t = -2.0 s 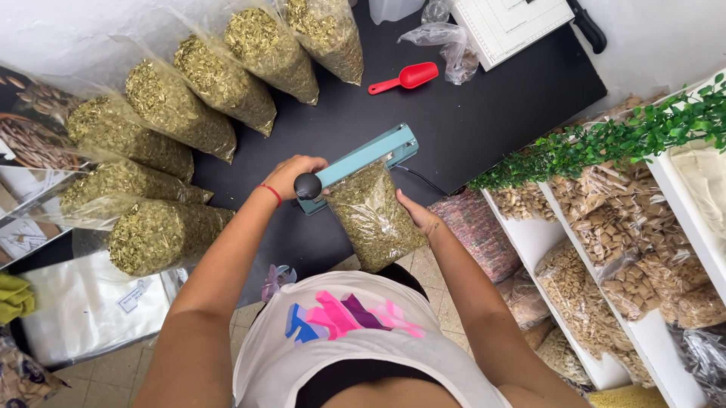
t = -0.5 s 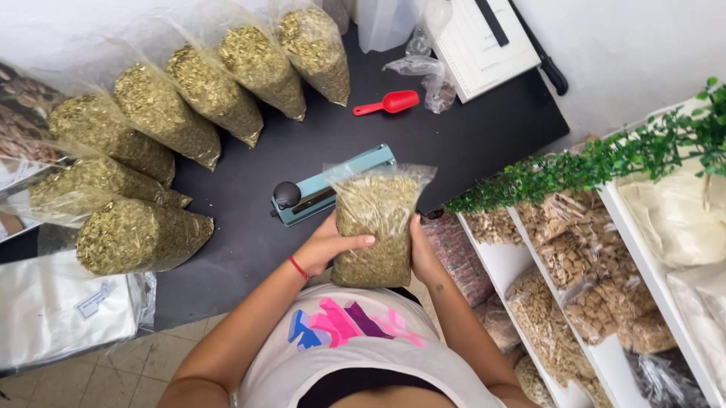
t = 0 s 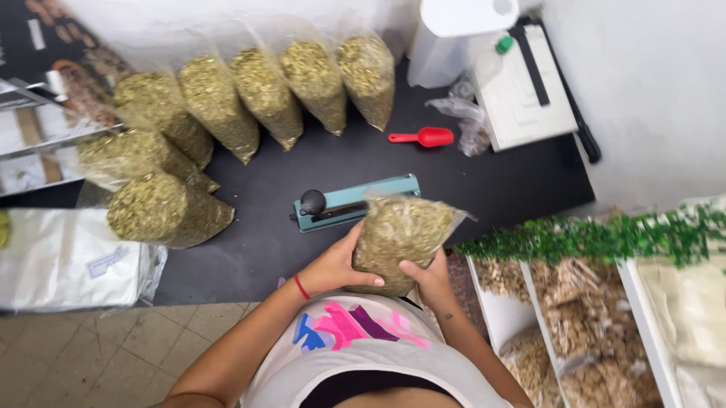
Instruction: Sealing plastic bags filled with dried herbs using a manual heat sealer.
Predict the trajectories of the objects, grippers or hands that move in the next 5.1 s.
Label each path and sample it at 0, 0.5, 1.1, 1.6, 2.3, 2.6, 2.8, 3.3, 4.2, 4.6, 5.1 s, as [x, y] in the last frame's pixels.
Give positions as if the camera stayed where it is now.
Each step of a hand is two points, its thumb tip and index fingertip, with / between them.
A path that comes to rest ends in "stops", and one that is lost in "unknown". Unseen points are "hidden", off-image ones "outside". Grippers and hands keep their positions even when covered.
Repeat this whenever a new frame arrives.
clear bag of dried herbs: [402, 240] [431, 150] [473, 48] [441, 82] [433, 87] [431, 85] [433, 87] [434, 85] [438, 94] [439, 92] [435, 84]
red plastic scoop: [428, 137] [428, 137] [428, 137] [428, 137] [428, 137] [419, 137] [424, 152] [456, 139] [528, 148] [524, 172] [524, 172]
small crumpled clear plastic bag: [467, 126] [467, 126] [467, 126] [467, 126] [467, 126] [467, 126] [467, 126] [472, 122] [526, 147] [529, 166] [529, 166]
left hand: [384, 284]/[377, 212] [367, 221]/[347, 182] [437, 128]/[416, 38] [446, 112]/[410, 76] [441, 96]/[409, 70] [437, 94]/[407, 78] [439, 98]/[408, 83] [444, 100]/[411, 83] [453, 105]/[415, 75] [457, 102]/[422, 71] [449, 98]/[406, 75]
right hand: [398, 265]/[422, 231] [463, 166]/[448, 145] [468, 92]/[509, 50] [448, 102]/[465, 64] [458, 100]/[470, 90] [423, 149]/[424, 129] [428, 152]/[432, 146] [463, 137]/[465, 137] [519, 142]/[546, 138] [457, 96]/[475, 91] [456, 94]/[466, 84]

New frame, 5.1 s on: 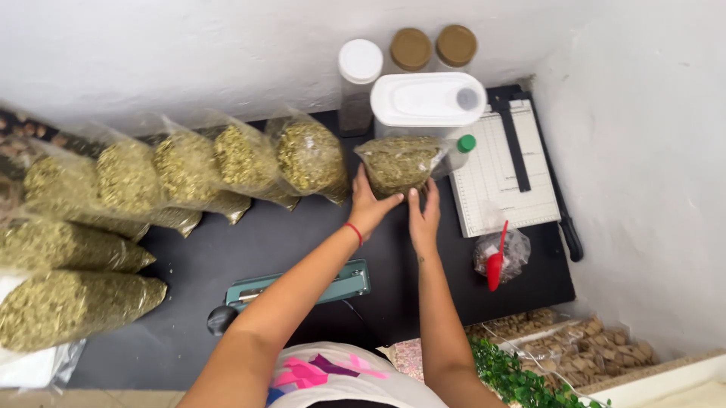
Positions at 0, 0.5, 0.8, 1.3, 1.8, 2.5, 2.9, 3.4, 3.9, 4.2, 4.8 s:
clear bag of dried herbs: [77, 308] [77, 308] [77, 308] [83, 296] [81, 316] [109, 357] [116, 377] [116, 373] [117, 370] [118, 370] [116, 364]
left hand: [403, 198]/[361, 163] [187, 347]/[187, 322] outside outside outside outside outside outside outside outside outside
right hand: [414, 190]/[428, 176] [287, 290]/[283, 275] [78, 365]/[60, 349] outside/[3, 313] outside/[14, 361] outside outside outside outside outside outside

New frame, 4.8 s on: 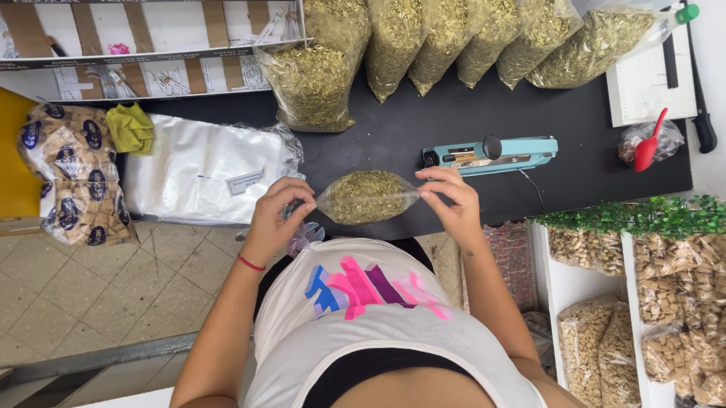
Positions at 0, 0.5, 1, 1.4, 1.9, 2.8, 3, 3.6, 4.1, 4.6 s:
clear bag of dried herbs: [366, 197] [362, 192] [365, 195] [364, 195] [364, 193] [384, 189] [386, 192] [392, 195] [412, 218] [444, 208]
left hand: [314, 203]/[315, 204] [314, 190]/[315, 197] [344, 212]/[343, 180] [351, 205]/[349, 190] [345, 201]/[342, 198] [400, 201]/[385, 184] [392, 190]/[385, 185] [396, 195]/[391, 193] [453, 188]/[447, 187] [469, 160]/[467, 157]
right hand: [419, 192]/[417, 190] [398, 184]/[400, 183] [393, 203]/[395, 175] [378, 205]/[381, 184] [381, 192]/[391, 189] [406, 189]/[412, 184] [412, 185]/[419, 183] [420, 207]/[420, 203] [409, 179]/[393, 189] [447, 189]/[436, 188]

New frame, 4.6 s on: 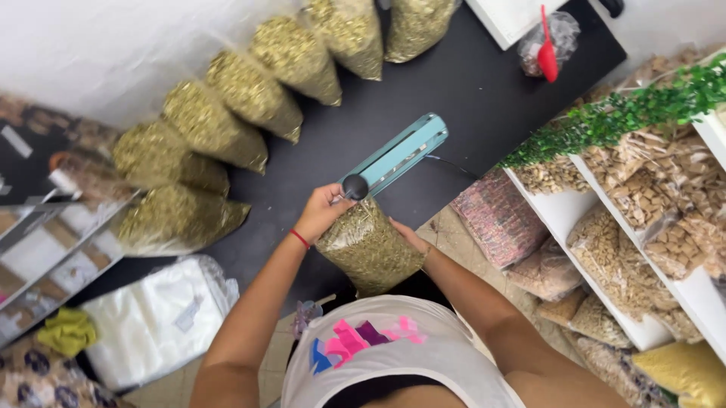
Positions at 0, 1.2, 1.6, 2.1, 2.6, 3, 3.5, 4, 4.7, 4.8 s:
clear bag of dried herbs: [370, 246] [397, 238] [394, 244] [391, 236] [420, 217] [420, 219] [423, 209] stops
teal heat sealer: [394, 158] [394, 158] [394, 158] [401, 163] [400, 167] [400, 171] [401, 169] stops
left hand: [357, 200]/[355, 198] [386, 201]/[381, 198] [392, 210]/[389, 209] [368, 194]/[375, 185] [397, 167]/[405, 161] [401, 159]/[403, 154] [405, 141]/[400, 150] [403, 140]/[393, 145] [358, 187]/[355, 187] [355, 187]/[353, 186]
right hand: [376, 211]/[372, 208] [399, 174]/[400, 173] [386, 217]/[384, 224] [388, 196]/[383, 211] [437, 174]/[430, 190] [431, 200]/[432, 202] [436, 222]/[438, 197] [442, 229]/[441, 196] [444, 215]/[441, 190] [443, 214]/[440, 188]

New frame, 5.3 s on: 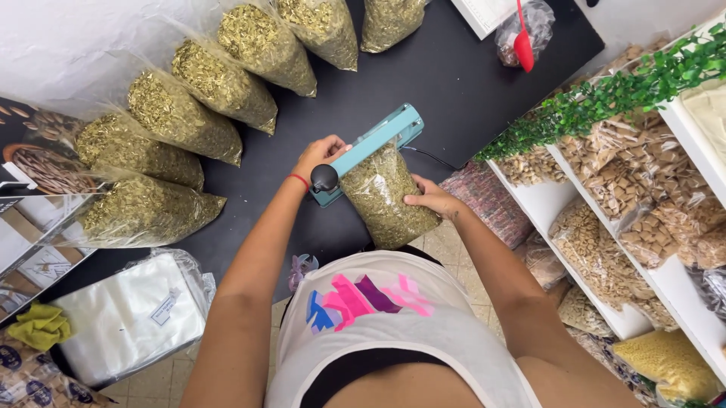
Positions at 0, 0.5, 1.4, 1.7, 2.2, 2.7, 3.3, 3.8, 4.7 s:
left hand: [347, 148]/[344, 150] [339, 170]/[343, 163] [340, 170]/[337, 160] [346, 168]/[342, 160] [321, 182]/[326, 176] [336, 160]/[338, 156] [369, 145]/[356, 137] [336, 157]/[334, 134] [323, 176]/[322, 172]

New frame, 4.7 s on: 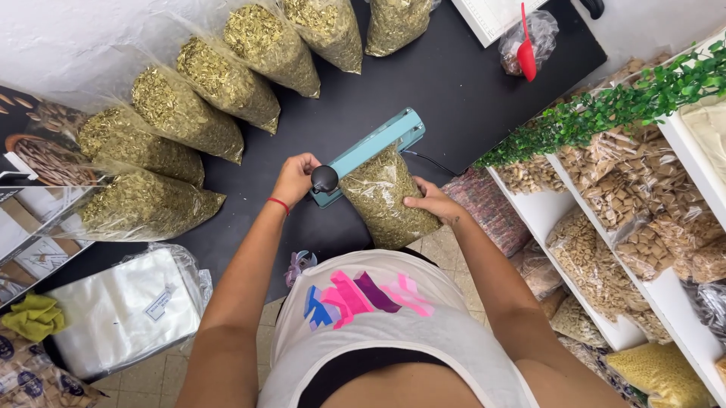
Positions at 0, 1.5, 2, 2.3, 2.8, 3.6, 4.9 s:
left hand: [325, 178]/[324, 174] [320, 182]/[323, 178] [359, 159]/[360, 153] [375, 146]/[373, 146] [386, 137]/[386, 134] [391, 121]/[385, 124] [383, 133]/[380, 131]
right hand: [409, 201]/[413, 179] [385, 181]/[401, 166] [388, 202]/[397, 167] [382, 199]/[395, 165] [385, 202]/[399, 171] [382, 193]/[394, 163] [420, 224]/[413, 216]

